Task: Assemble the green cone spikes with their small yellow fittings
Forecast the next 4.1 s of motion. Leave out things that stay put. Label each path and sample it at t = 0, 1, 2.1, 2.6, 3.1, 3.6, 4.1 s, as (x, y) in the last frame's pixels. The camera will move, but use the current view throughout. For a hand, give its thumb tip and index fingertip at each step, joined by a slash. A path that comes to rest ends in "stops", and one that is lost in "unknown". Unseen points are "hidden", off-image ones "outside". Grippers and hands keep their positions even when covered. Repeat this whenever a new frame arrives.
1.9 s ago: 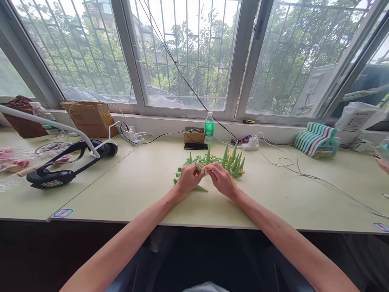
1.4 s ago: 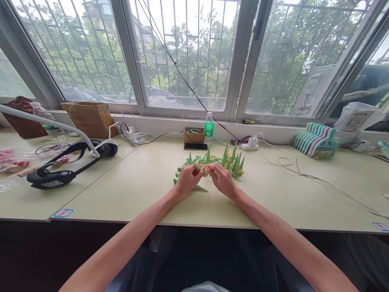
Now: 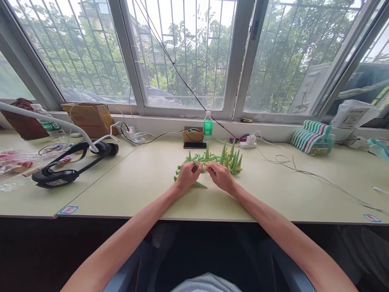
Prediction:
left hand: (202, 164)/(199, 172) (202, 165)/(200, 171) (202, 166)/(197, 173) (203, 166)/(201, 172) (205, 168)/(204, 168) (196, 161)/(202, 170) (196, 158)/(203, 167)
right hand: (207, 169)/(204, 167) (205, 170)/(204, 171) (205, 171)/(208, 176) (206, 171)/(211, 177) (207, 169)/(211, 176) (208, 167)/(212, 174) (208, 166)/(210, 173)

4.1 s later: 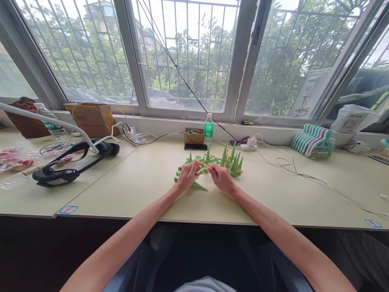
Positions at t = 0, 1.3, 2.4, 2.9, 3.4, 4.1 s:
left hand: (197, 160)/(203, 169) (206, 167)/(199, 175) (206, 168)/(200, 174) (206, 168)/(200, 174) (206, 169)/(201, 174) (207, 170)/(206, 165)

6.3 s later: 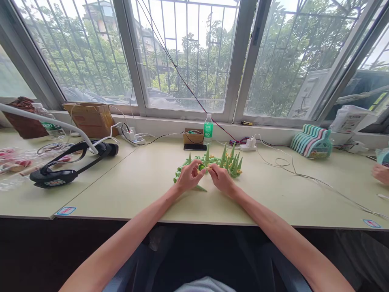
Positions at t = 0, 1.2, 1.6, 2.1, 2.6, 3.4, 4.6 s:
left hand: (204, 170)/(202, 167) (197, 161)/(196, 176) (196, 160)/(198, 175) (198, 163)/(200, 174) (200, 164)/(196, 175) (205, 169)/(206, 164) (205, 170)/(204, 169)

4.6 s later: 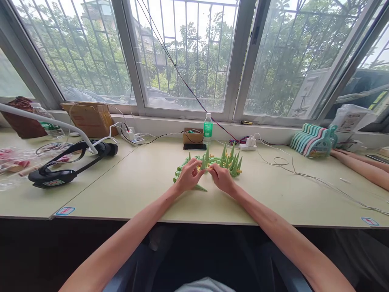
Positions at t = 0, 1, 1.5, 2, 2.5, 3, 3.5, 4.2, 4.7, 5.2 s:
green cone spike with yellow fitting: (204, 164) (204, 164) (204, 164) (203, 164) (203, 165) (204, 167) (204, 168) (205, 170) stops
left hand: (205, 170)/(204, 168) (205, 170)/(204, 168) (205, 170)/(203, 169) (205, 170)/(203, 169) (205, 168)/(203, 168) (199, 162)/(195, 176) (202, 164)/(201, 180) (203, 165)/(202, 179) (206, 169)/(200, 176) (206, 171)/(204, 171)

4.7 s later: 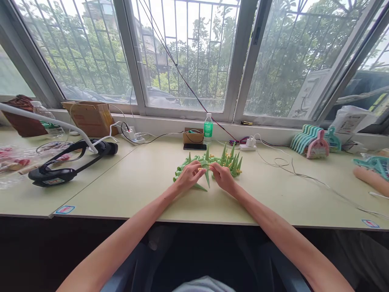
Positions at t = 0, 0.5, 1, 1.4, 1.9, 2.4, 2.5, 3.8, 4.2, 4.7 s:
green cone spike with yellow fitting: (207, 175) (206, 172) (205, 168) (205, 167) (203, 169) (202, 170) (202, 170) (205, 167) stops
left hand: (206, 169)/(200, 176) (206, 171)/(204, 171) (206, 171)/(205, 169) (206, 171)/(205, 166) (204, 171)/(205, 169) (203, 170)/(199, 173) (203, 170)/(199, 173) (205, 166)/(199, 176) (207, 170)/(203, 173) (207, 171)/(204, 173)

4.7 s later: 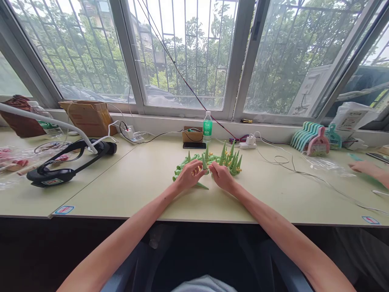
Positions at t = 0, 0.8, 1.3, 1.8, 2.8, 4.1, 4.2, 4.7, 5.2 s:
left hand: (207, 170)/(203, 171) (199, 162)/(203, 166) (202, 164)/(204, 175) (203, 166)/(201, 177) (207, 171)/(206, 164) (201, 162)/(204, 178) (201, 162)/(205, 178) (202, 164)/(199, 177) (207, 169)/(202, 176)

